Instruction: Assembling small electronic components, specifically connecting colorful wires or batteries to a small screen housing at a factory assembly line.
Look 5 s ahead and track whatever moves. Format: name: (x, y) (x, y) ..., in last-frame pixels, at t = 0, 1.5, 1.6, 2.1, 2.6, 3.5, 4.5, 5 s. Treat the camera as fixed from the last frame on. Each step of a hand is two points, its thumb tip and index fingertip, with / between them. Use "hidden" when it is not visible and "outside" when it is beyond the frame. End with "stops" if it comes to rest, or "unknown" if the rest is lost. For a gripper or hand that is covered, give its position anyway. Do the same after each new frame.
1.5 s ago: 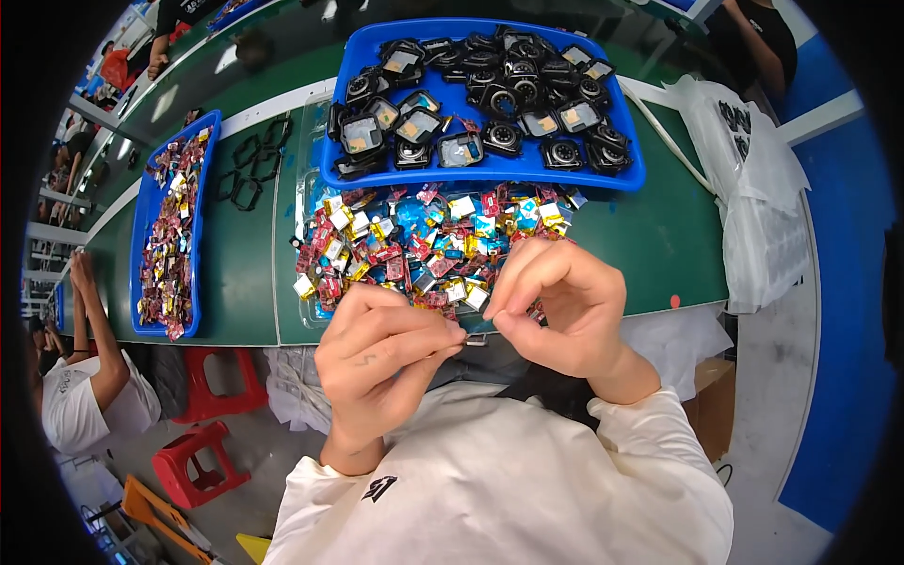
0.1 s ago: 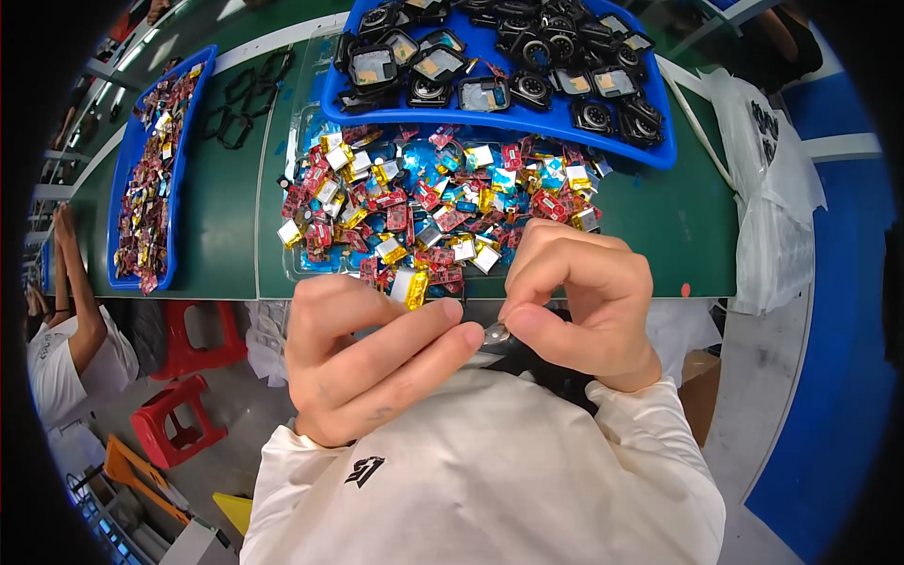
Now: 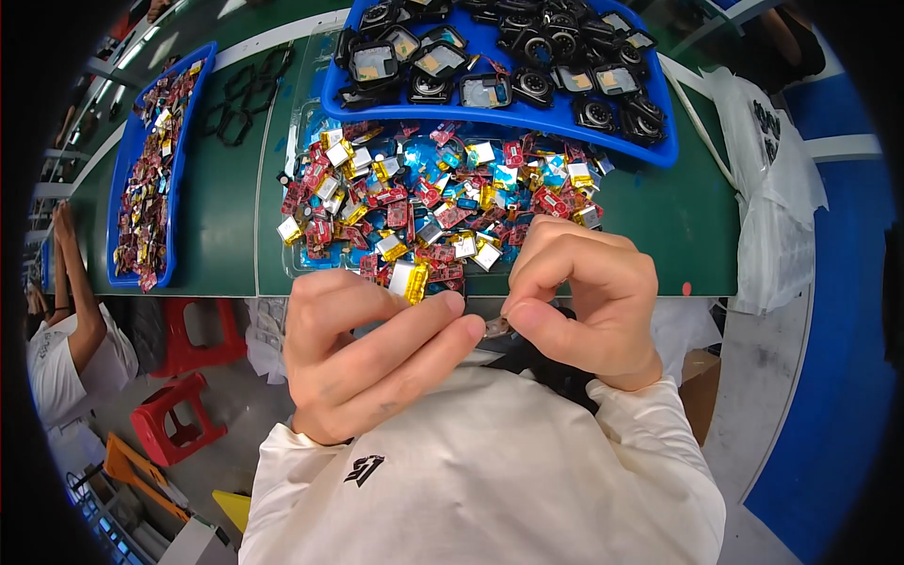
red circuit board with battery and wires: (484, 326) (479, 334) (480, 336) (481, 337) (478, 329) (472, 339) (439, 281) (415, 276)
left hand: (454, 334)/(473, 318) (471, 349)/(457, 316) (474, 352)/(459, 317) (473, 346)/(465, 318) (461, 346)/(451, 318) (450, 347)/(459, 325) (430, 289)/(419, 279) (406, 284)/(394, 272)
right hand: (507, 312)/(517, 304) (495, 327)/(500, 329) (495, 330)/(500, 330) (497, 335)/(503, 331) (499, 331)/(498, 319) (483, 345)/(479, 318) (584, 183)/(587, 161) (586, 82)/(604, 73)

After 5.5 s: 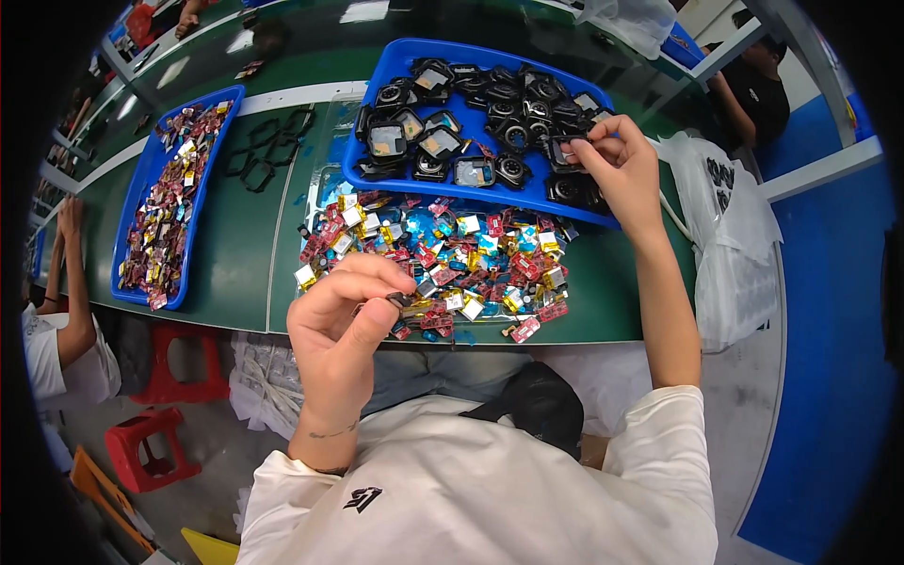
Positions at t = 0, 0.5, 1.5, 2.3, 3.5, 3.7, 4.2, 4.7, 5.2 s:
red circuit board with battery and wires: (397, 301) (413, 294) (389, 289) (418, 316) (386, 305) (391, 312) (378, 301) (379, 300) (402, 301)
black smartwatch housing: (565, 153) (545, 161) (477, 291) (475, 304) (475, 293) (481, 300) (471, 292) (475, 285) (493, 268)
left hand: (389, 309)/(394, 300) (400, 301)/(401, 298) (482, 339)/(404, 258) (483, 348)/(431, 298) (456, 322)/(391, 283) (461, 331)/(398, 289) (452, 310)/(386, 280) (456, 313)/(389, 278) (435, 306)/(425, 279)
right hand: (575, 144)/(587, 140) (555, 156)/(557, 147) (488, 286)/(476, 254) (490, 302)/(478, 259) (498, 301)/(494, 272) (505, 307)/(502, 278) (492, 285)/(492, 286) (495, 284)/(497, 300) (511, 273)/(507, 235)

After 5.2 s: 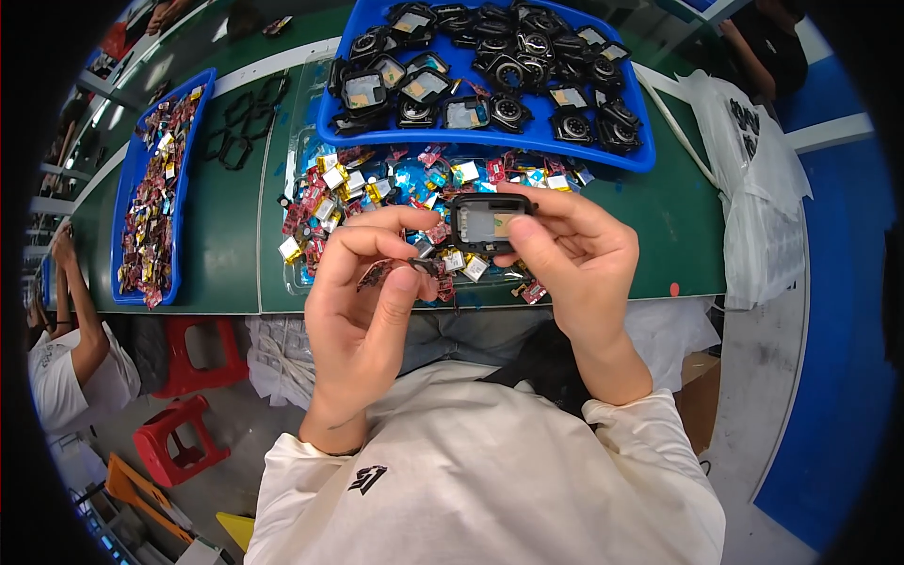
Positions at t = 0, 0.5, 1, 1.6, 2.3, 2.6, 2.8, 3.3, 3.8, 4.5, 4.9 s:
red circuit board with battery and wires: (384, 273) (403, 278) (404, 278) (437, 278) (479, 274) (495, 276) (502, 283) outside outside outside outside
black smartwatch housing: (489, 225) (465, 259) (466, 264) (481, 259) (514, 266) (526, 274) (527, 274) outside outside outside outside
red circuit board with battery and wires: hidden hidden hidden hidden hidden hidden hidden hidden hidden (307, 207) (341, 176)
left hand: (423, 275)/(409, 245) (451, 264)/(450, 253) (450, 260)/(448, 249) (457, 266)/(456, 245) (460, 293)/(462, 277) (454, 285)/(438, 256) (457, 289)/(443, 272) outside (345, 1)/(331, 10) (295, 212)/(288, 196) (330, 187)/(316, 164)
right hand: (511, 229)/(505, 185) (484, 264)/(472, 212) (480, 264)/(471, 219) (501, 242)/(495, 214) (492, 257)/(507, 243) (480, 279)/(494, 256) (481, 277)/(494, 255) (504, 237)/(510, 224) (491, 232)/(497, 224) (489, 236)/(491, 228) (493, 236)/(500, 216)

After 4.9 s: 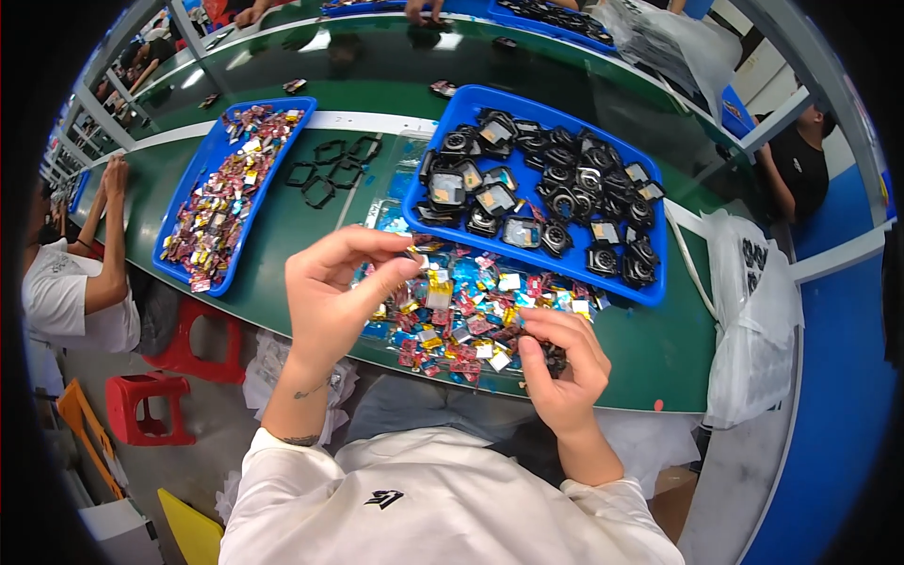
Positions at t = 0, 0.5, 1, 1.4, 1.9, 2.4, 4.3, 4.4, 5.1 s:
red circuit board with battery and wires: (422, 260) (518, 326) (529, 338) (535, 359) (532, 346) (507, 344) (478, 380) (459, 375) (425, 347)
black smartwatch housing: (494, 199) (494, 199) (494, 199) (494, 199) (494, 199) (494, 199) (490, 207) (499, 206) (480, 336)
left hand: (412, 265)/(405, 243) (512, 333)/(522, 304) (504, 328)/(518, 313) (506, 369)/(515, 349) (505, 359)/(497, 340) (493, 349)/(484, 350) (493, 387)/(491, 381) (482, 381)/(479, 377) (462, 339)/(457, 335)
right hand: (522, 336)/(531, 322) (529, 331)/(535, 310) (546, 334)/(555, 287) (548, 339)/(560, 297) (551, 341)/(571, 310) (534, 347)/(540, 334) (502, 202)/(519, 178) (510, 210)/(519, 183) (486, 338)/(486, 301)

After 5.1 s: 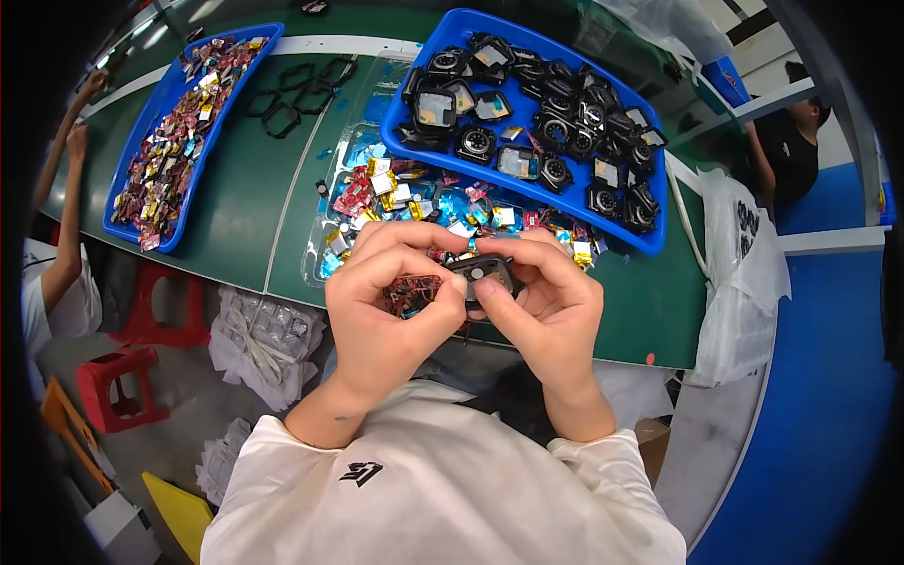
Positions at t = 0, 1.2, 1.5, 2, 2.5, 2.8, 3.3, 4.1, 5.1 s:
red circuit board with battery and wires: (411, 294) (447, 293) (461, 288) (463, 284) (471, 277) (473, 275) (468, 283) (416, 14) (409, 17)
black smartwatch housing: (480, 280) (497, 277) (504, 274) (507, 281) (499, 270) (511, 272) (498, 284) (419, 13) (410, 19)
left hand: (455, 283)/(449, 278) (469, 295)/(473, 270) (469, 307)/(467, 277) (471, 295)/(450, 254) (467, 281)/(472, 264) (484, 294)/(480, 288) (480, 298)/(465, 285) (420, 2)/(414, 6) (350, 196)/(356, 180)
right hand: (483, 282)/(484, 238) (500, 274)/(510, 247) (499, 279)/(519, 256) (500, 288)/(527, 275) (510, 275)/(532, 268) (510, 279)/(534, 266) (504, 280)/(518, 257) (517, 257)/(523, 245) (535, 249)/(551, 212)

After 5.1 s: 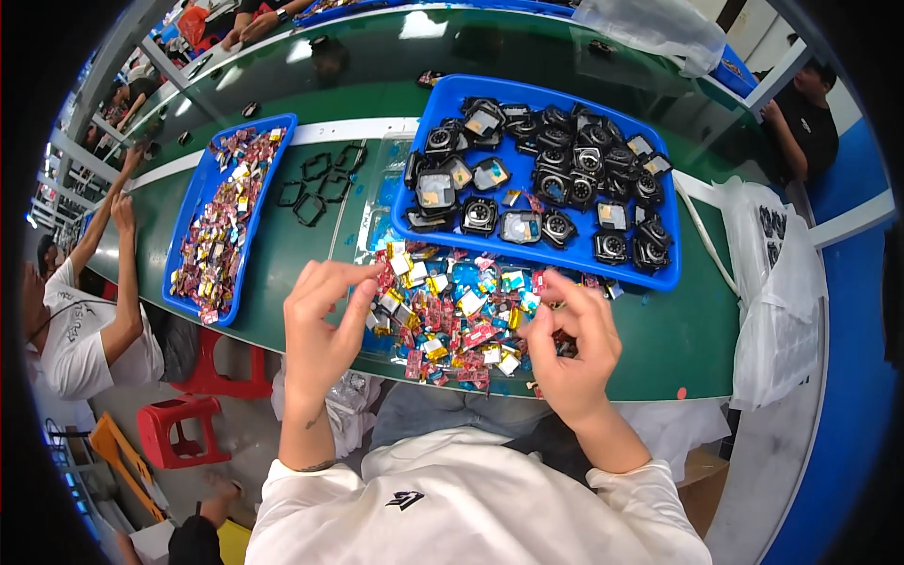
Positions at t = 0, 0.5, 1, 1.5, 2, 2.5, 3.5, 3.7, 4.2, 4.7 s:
red circuit board with battery and wires: (383, 274) (368, 273) (496, 317) (522, 332) (548, 346) (531, 353) (452, 376) (459, 377) (463, 361) (475, 385)
black smartwatch housing: (552, 186) (552, 186) (552, 186) (552, 186) (552, 186) (552, 186) (552, 186) (552, 186) (564, 200) (540, 320)
left hand: (373, 281)/(376, 267) (343, 270)/(339, 262) (473, 317)/(458, 297) (511, 351)/(505, 331) (517, 385)/(543, 348) (508, 363)/(504, 355) (475, 374)/(473, 367) (475, 368)/(469, 364) (460, 361)/(457, 360) (476, 387)/(470, 381)
right hand: (545, 310)/(551, 275) (542, 319)/(550, 292) (509, 330)/(514, 303) (535, 332)/(539, 325) (555, 361)/(560, 328) (530, 342)/(532, 331) (572, 308)/(560, 285) (584, 273)/(586, 261) (565, 213)/(581, 199) (542, 324)/(547, 273)

